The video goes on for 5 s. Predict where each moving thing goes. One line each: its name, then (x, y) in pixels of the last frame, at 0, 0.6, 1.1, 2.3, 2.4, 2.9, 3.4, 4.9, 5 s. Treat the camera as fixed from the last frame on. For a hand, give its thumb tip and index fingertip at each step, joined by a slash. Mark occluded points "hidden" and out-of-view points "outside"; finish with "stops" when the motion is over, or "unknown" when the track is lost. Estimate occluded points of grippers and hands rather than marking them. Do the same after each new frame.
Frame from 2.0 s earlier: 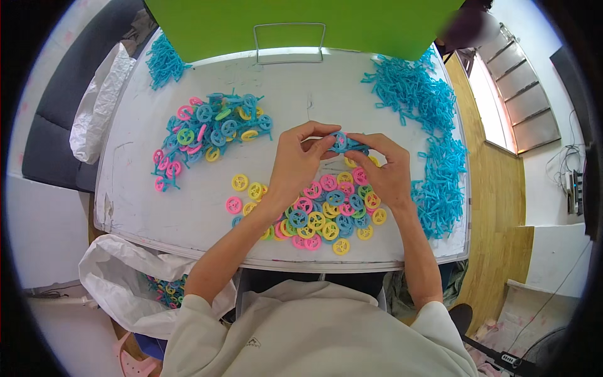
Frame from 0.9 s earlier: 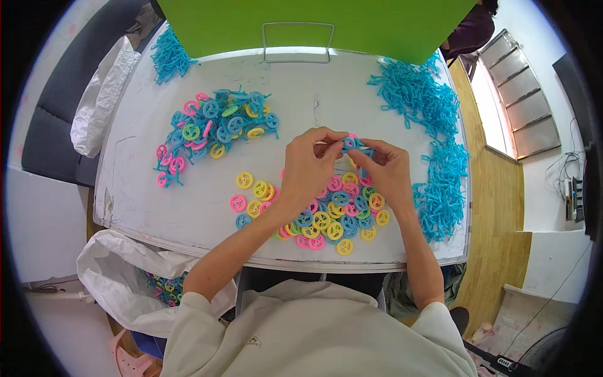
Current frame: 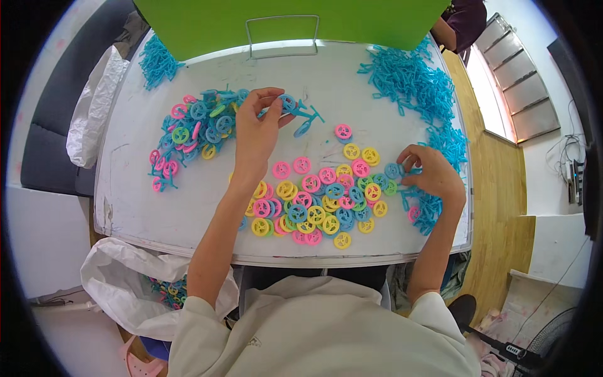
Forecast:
teal toy bicycle with blue wheels: (301, 114) (290, 98) stops
teal toy bicycle frame: (411, 172) (405, 148) (381, 132) (354, 139) (352, 143) (354, 132) (354, 135) (370, 126) (368, 127)
pink toy wheel: (344, 131) (344, 131) (341, 139) (331, 133) (331, 133) (337, 131) (336, 134) (385, 151) hidden
left hand: (278, 101)/(282, 93) (259, 97)/(266, 80) (336, 143)/(337, 132) (332, 132)/(332, 123) (329, 131)/(330, 121) (331, 130)/(337, 120) (330, 132)/(335, 125) (302, 161)/(304, 150) (309, 165)/(309, 152)
right hand: (406, 185)/(405, 164) (406, 148)/(403, 129) (375, 136)/(378, 126) (346, 147)/(349, 129) (343, 150)/(343, 131) (353, 143)/(352, 123) (351, 143)/(353, 130) (377, 131)/(367, 115) (375, 135)/(365, 118)

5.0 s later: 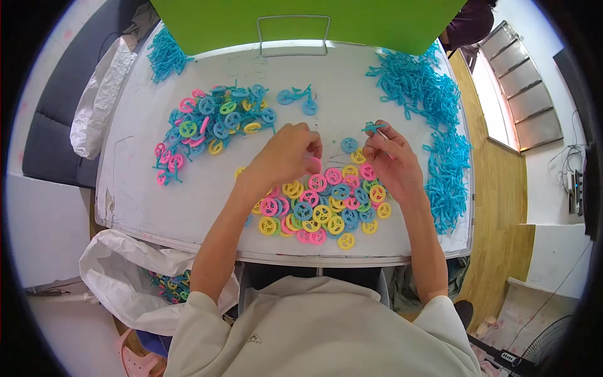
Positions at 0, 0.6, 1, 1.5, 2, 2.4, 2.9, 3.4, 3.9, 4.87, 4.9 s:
teal toy bicycle frame: (375, 129) (360, 138) (358, 142) (357, 143) (356, 143) (355, 148) (350, 146) (293, 104) (289, 113) stops
pink toy wheel: hidden hidden hidden hidden (352, 168) (349, 170) (348, 164) (284, 112) (280, 129) stops
pink toy wheel: (314, 165) (334, 137) (334, 142) (336, 145) (342, 135) (343, 137) (340, 134) (283, 94) (278, 103) stops
teal toy bicycle frame: hidden hidden hidden hidden hidden hidden hidden (435, 150) (426, 147) (365, 148) (364, 145)
left hand: (315, 164)/(316, 152) (341, 133)/(337, 131) (338, 141)/(333, 136) (334, 146)/(332, 139) (336, 133)/(343, 125) (339, 133)/(344, 126) (337, 130)/(341, 124) (280, 97)/(283, 86) (340, 152)/(353, 143) (343, 132)/(347, 132) (343, 132)/(347, 132)
right hand: (381, 138)/(372, 120) (352, 144)/(352, 135) (349, 150)/(350, 141) (348, 150)/(350, 144) (353, 146)/(351, 138) (352, 142)/(350, 136) (356, 144)/(349, 133) (432, 155)/(434, 138) (428, 131)/(426, 127) (361, 140)/(363, 128) (362, 140)/(363, 128)

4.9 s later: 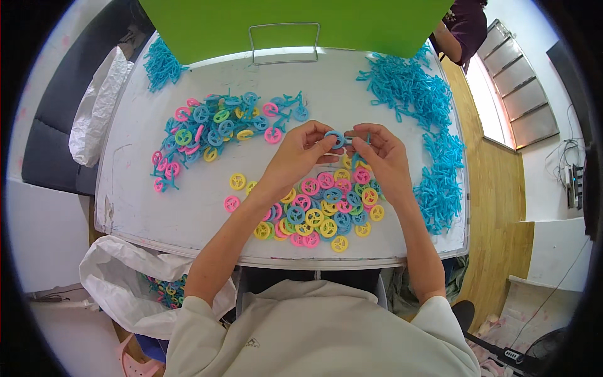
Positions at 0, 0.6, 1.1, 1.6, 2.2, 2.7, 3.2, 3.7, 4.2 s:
teal toy bicycle frame: (355, 149) (353, 141) (350, 142) (348, 142) (352, 151) (356, 143) (361, 123) (388, 122) (359, 144)
blue toy wheel: (334, 139) (330, 136) (328, 142) (329, 139) (336, 142) (338, 141) (360, 144) (396, 127) (372, 150)
left hand: (334, 136)/(338, 137) (331, 134)/(333, 132) (325, 141)/(328, 142) (324, 136)/(327, 133) (331, 140)/(336, 132) (330, 141)/(332, 131) (349, 157)/(357, 146) (341, 191)/(338, 177) (333, 138)/(332, 138)
right hand: (353, 143)/(354, 131) (350, 149)/(355, 126) (345, 146)/(342, 141) (347, 145)/(345, 135) (348, 144)/(346, 140) (349, 145)/(350, 138) (364, 132)/(363, 116) (385, 126)/(378, 113) (350, 151)/(349, 140)

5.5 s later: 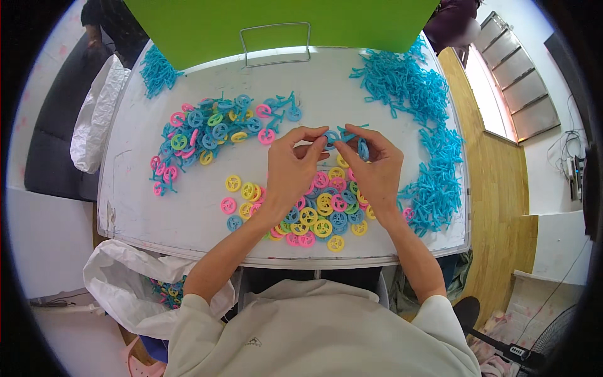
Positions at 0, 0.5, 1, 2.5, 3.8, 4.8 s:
teal toy bicycle frame: (349, 136) (318, 121) (314, 114) (292, 111) (292, 111) hidden
blue toy wheel: (363, 149) (329, 137) (323, 125) hidden hidden hidden
blue toy wheel: (330, 140) (299, 124) (294, 117) hidden hidden hidden
teal toy bicycle frame: hidden (400, 197) (399, 195) (352, 142) (345, 138) (352, 129)
yellow toy wheel: (345, 159) (345, 159) (345, 159) (327, 138) (327, 148) (323, 140)
left hand: (323, 140)/(327, 129) (294, 120)/(300, 115) (288, 117)/(296, 108) (330, 136)/(327, 132) (335, 149)/(335, 137) (329, 135)/(337, 126)
right hand: (340, 147)/(346, 128) (389, 139)/(387, 120) (405, 198)/(402, 182) (351, 148)/(347, 140) (352, 138)/(346, 133) (358, 134)/(356, 118)

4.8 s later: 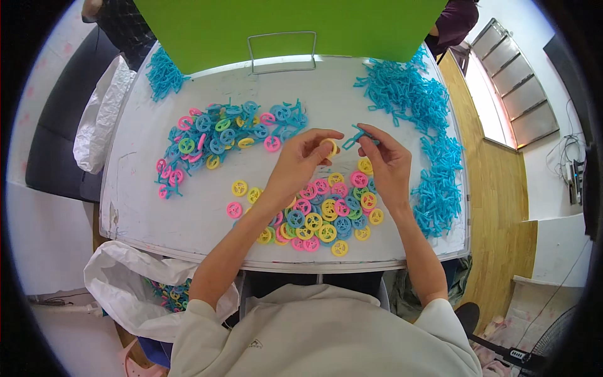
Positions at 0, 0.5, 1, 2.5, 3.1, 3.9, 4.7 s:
teal toy bicycle frame: (357, 138) (354, 142) (347, 141) (350, 153) (348, 152) (345, 159) (375, 129)
yellow toy wheel: (329, 147) (332, 155) hidden (327, 153) (331, 156) (334, 147) (361, 145)
left hand: (334, 143)/(342, 134) (341, 155)/(344, 147) (329, 148)/(333, 136) (328, 153)/(330, 146) (318, 163)/(328, 149) (328, 148)/(334, 135) (336, 176)/(341, 163)
right hand: (363, 142)/(360, 126) (356, 150)/(358, 131) (348, 146)/(351, 128) (344, 159)/(344, 155) (340, 160)/(342, 148) (345, 149)/(345, 148) (373, 136)/(373, 127)

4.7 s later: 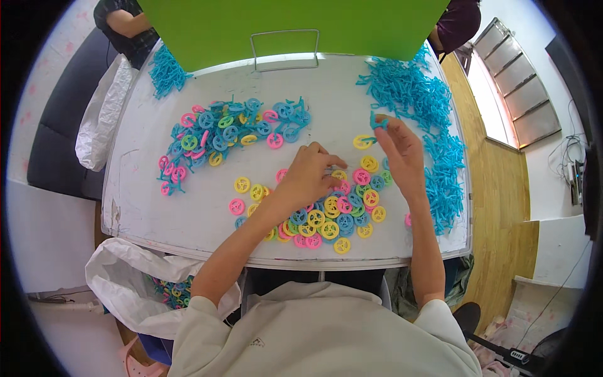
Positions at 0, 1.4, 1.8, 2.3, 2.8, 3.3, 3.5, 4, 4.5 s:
teal toy bicycle frame: (377, 126) (353, 142) (357, 143) (354, 142) (291, 120) (283, 127) stops
yellow toy wheel: (363, 142) hidden (371, 155) (373, 163) (289, 136) (281, 143) stops
yellow toy wheel: (338, 176) (338, 141) (340, 142) (337, 145) (281, 110) (272, 120) stops
teal toy bicycle frame: hidden hidden hidden hidden (433, 171) (428, 170) (430, 154) (393, 133) (362, 141)
yellow toy wheel: (369, 164) (369, 164) (369, 164) (369, 164) (369, 164) (369, 164) (375, 161) (379, 157) (331, 141)
left hand: (338, 173)/(343, 160) (333, 139)/(336, 134) (335, 139)/(339, 133) (332, 138)/(335, 135) (277, 112)/(280, 101) (357, 168)/(374, 154) (361, 168)/(371, 157) (372, 162)/(378, 154) (330, 134)/(334, 130)
right hand: (375, 133)/(375, 124) (352, 150)/(352, 134) (350, 151)/(351, 136) (352, 152)/(348, 137) (431, 174)/(428, 157) (419, 187)/(414, 177) (417, 152)/(415, 144) (398, 130)/(392, 125) (360, 145)/(357, 141)

